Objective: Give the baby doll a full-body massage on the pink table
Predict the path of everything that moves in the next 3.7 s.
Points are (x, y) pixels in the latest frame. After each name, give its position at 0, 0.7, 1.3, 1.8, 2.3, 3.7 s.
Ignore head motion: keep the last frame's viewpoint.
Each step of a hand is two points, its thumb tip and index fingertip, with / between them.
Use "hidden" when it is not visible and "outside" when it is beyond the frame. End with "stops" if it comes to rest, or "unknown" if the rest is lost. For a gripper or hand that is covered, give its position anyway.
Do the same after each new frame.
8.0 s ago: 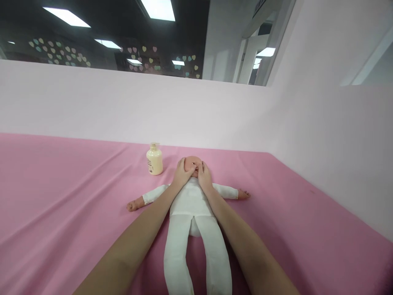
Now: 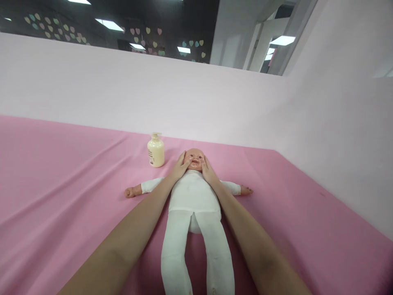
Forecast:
left hand: (191, 157)/(186, 150) (183, 155)/(187, 150) (191, 159)/(186, 150) (196, 164)/(186, 149) (194, 161)/(185, 150) (184, 154)/(186, 151)

